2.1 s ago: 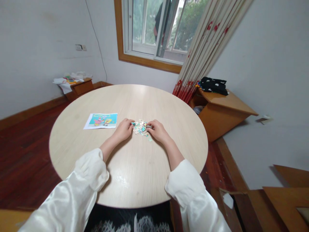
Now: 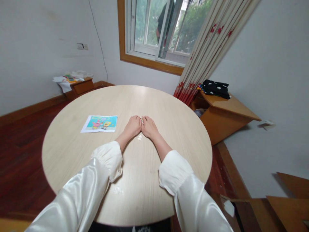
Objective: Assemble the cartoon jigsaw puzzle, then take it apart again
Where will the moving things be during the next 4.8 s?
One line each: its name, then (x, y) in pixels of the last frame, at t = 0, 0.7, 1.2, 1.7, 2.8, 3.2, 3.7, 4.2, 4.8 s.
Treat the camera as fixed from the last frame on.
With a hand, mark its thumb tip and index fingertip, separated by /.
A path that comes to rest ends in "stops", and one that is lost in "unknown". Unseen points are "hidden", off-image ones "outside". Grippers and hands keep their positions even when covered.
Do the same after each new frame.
cartoon reference picture sheet: (99, 124) (99, 124) (99, 124) (99, 124) (99, 124) (99, 124) (95, 117) (121, 108) (137, 109)
pile of jigsaw pieces: (141, 122) (136, 122) (137, 123) (140, 123) (140, 123) (140, 123) (140, 123) (137, 124) (134, 126)
left hand: (141, 120)/(142, 122) (132, 110)/(136, 112) (125, 116)/(128, 115) (113, 131)/(111, 125) (132, 146)/(125, 133) (125, 137)/(124, 131) (112, 121)/(112, 116) (136, 112)/(135, 112) (146, 111)/(147, 112)
right hand: (141, 122)/(141, 117) (136, 124)/(137, 117) (144, 120)/(142, 114) (143, 135)/(141, 129) unknown

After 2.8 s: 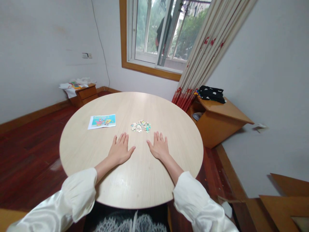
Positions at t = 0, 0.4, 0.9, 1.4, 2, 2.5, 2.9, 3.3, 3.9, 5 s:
cartoon reference picture sheet: (102, 121) (102, 121) (102, 121) (123, 113) (138, 114) stops
pile of jigsaw pieces: (141, 126) (141, 126) (141, 126) (137, 128) (135, 129) (135, 128) (138, 128) (140, 127) (140, 130) (141, 133)
left hand: (133, 147)/(127, 135) (127, 139)/(126, 134) (116, 125)/(116, 121) (136, 116)/(136, 117) (146, 116)/(147, 116) (140, 117)/(141, 115) (132, 119)/(134, 118) (140, 126)/(141, 121) (140, 129)/(143, 125) (139, 129)/(142, 128)

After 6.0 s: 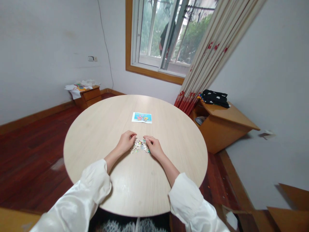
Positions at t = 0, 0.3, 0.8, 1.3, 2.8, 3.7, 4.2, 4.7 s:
blue and pink jigsaw piece: hidden (131, 136) (130, 137) (130, 136) (135, 129) stops
pink jigsaw piece: hidden (151, 136) (149, 126) stops
green jigsaw piece: hidden hidden hidden hidden hidden (150, 137) (159, 128) (155, 130)
left hand: (135, 136)/(137, 136) (128, 131)/(130, 132) (126, 131)/(128, 132) (128, 134)/(129, 133) (133, 124)/(132, 131) stops
right hand: (144, 139)/(141, 138) (151, 132)/(149, 131) (150, 129)/(145, 128) (155, 129)/(151, 125) (145, 144)/(146, 143) (149, 136)/(150, 137) (157, 127)/(157, 127) (154, 130)/(153, 131)

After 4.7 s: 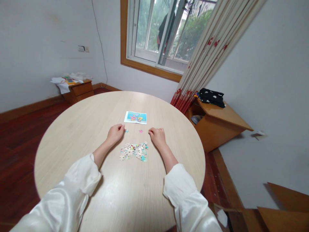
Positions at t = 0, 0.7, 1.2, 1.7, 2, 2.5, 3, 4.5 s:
pale green jigsaw piece: hidden hidden (149, 139) (156, 134) stops
yellow and red jigsaw piece: hidden hidden hidden hidden hidden hidden (131, 139) (125, 136)
left hand: (124, 125)/(124, 132) (124, 125)/(124, 131) (124, 125)/(124, 132) (124, 125)/(124, 131) (134, 136)/(133, 138) (135, 151)/(135, 149) (134, 143)/(134, 143) (126, 136)/(126, 136)
right hand: (149, 131)/(148, 133) (144, 146)/(144, 144) (148, 138)/(149, 137) (156, 133)/(156, 135) (148, 138)/(149, 139) (143, 150)/(142, 148) (148, 134)/(147, 134) (138, 152)/(138, 148)

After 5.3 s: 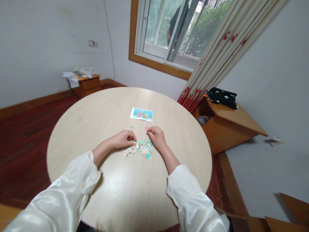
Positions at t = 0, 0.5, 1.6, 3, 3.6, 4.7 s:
teal patterned jigsaw piece: hidden (145, 137) (139, 133) stops
turquoise jigsaw piece: hidden hidden hidden hidden (138, 150) (144, 133)
left hand: (135, 145)/(136, 144) (129, 130)/(128, 131) (126, 124)/(122, 130) (132, 142)/(134, 141) (132, 141)/(134, 142) (130, 139)/(134, 141)
right hand: (148, 132)/(146, 133) (144, 138)/(144, 138) (140, 133)/(139, 134) (133, 153)/(134, 149) (137, 154)/(140, 151) (144, 132)/(141, 134)

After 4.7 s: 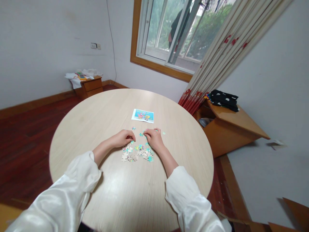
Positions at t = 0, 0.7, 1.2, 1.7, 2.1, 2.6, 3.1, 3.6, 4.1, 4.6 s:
pile of jigsaw pieces: (138, 153) (138, 153) (138, 153) (136, 153) (140, 158) (141, 158) stops
left hand: (131, 140)/(135, 143) (131, 129)/(130, 132) (127, 128)/(122, 134) (131, 147)/(132, 144) (136, 169)/(140, 155) (136, 172)/(141, 154) (134, 173)/(142, 153) (134, 170)/(140, 154) (132, 160)/(137, 155) (129, 156)/(134, 154)
right hand: (145, 134)/(142, 135) (151, 134)/(144, 133) (153, 151)/(149, 147) (141, 164)/(142, 147) (142, 167)/(141, 149) (144, 167)/(141, 150) (144, 163)/(139, 159) (158, 145)/(155, 142) (157, 142)/(160, 141) (155, 148)/(155, 149)

